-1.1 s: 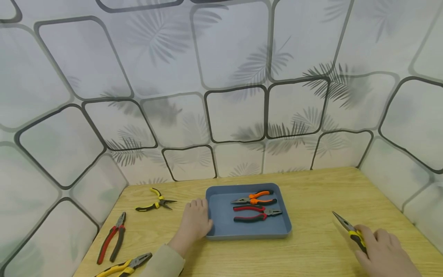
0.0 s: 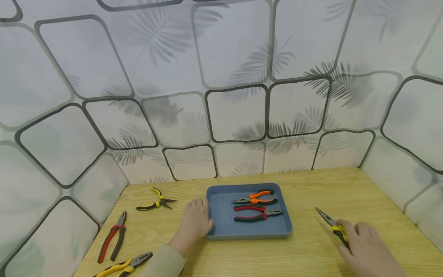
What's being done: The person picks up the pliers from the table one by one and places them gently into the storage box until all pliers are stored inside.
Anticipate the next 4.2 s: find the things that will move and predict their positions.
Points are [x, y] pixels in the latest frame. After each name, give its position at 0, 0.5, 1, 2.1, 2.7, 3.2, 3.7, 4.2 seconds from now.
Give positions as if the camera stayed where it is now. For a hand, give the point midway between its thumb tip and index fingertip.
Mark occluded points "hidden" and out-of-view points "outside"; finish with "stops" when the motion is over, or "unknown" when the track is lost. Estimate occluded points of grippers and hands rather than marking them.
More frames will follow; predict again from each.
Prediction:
yellow and black long-nose pliers with silver jaws: [336, 228] [332, 225] [325, 221] [314, 214] [309, 213] [304, 213] [299, 213] [293, 213]
right hand: [337, 232] [332, 228] [327, 225] [316, 218] [310, 216] [306, 216] [302, 215] [295, 215]

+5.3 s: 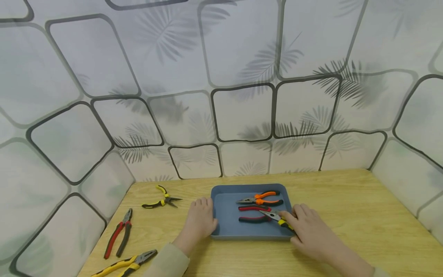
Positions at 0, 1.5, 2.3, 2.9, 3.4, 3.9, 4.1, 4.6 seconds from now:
yellow and black long-nose pliers with silver jaws: [282, 221] [267, 218] [261, 220] [258, 219] [256, 221] [258, 229] stops
right hand: [285, 223] [270, 220] [264, 220] [261, 219] stops

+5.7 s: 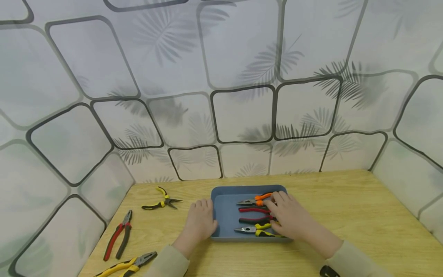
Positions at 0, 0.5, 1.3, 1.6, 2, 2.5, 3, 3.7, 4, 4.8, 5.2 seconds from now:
right hand: [267, 211] [272, 209] [281, 203] [284, 201] [288, 199] [289, 199] [290, 201] stops

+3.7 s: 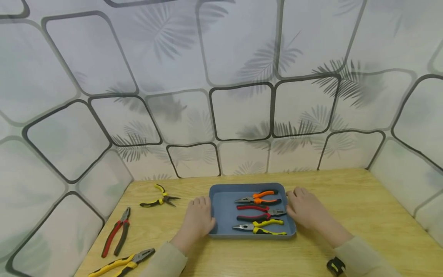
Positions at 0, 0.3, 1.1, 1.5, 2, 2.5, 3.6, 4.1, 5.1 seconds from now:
left hand: [210, 210] [210, 210] [210, 209] [210, 211] [208, 213] [199, 209] [179, 197] [174, 196] [166, 196]

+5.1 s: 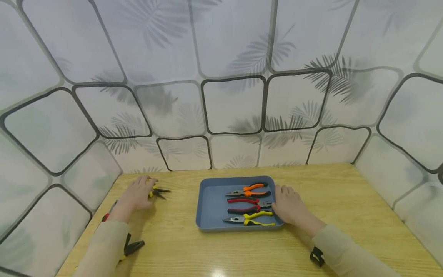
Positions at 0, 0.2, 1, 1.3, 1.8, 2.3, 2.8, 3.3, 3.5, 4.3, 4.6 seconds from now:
small yellow and black needle-nose pliers with dark jaws: [153, 191] [153, 190] [153, 190] [153, 191] [154, 190] [154, 191] [154, 193] [154, 192] [155, 191] [161, 191] [166, 191]
left hand: [156, 190] [155, 190] [150, 190] [151, 190] [152, 191] [154, 194] [156, 195] [154, 193] [154, 193] [162, 193] [166, 193]

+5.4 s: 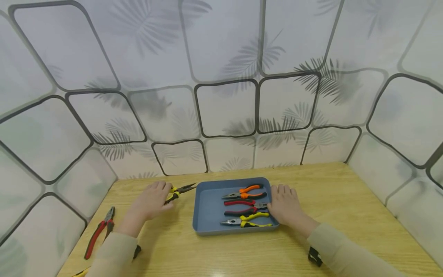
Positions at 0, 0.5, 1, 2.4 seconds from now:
small yellow and black needle-nose pliers with dark jaws: [174, 193] [184, 193] [193, 193] [217, 196]
left hand: [173, 195] [181, 195] [190, 197] [213, 199]

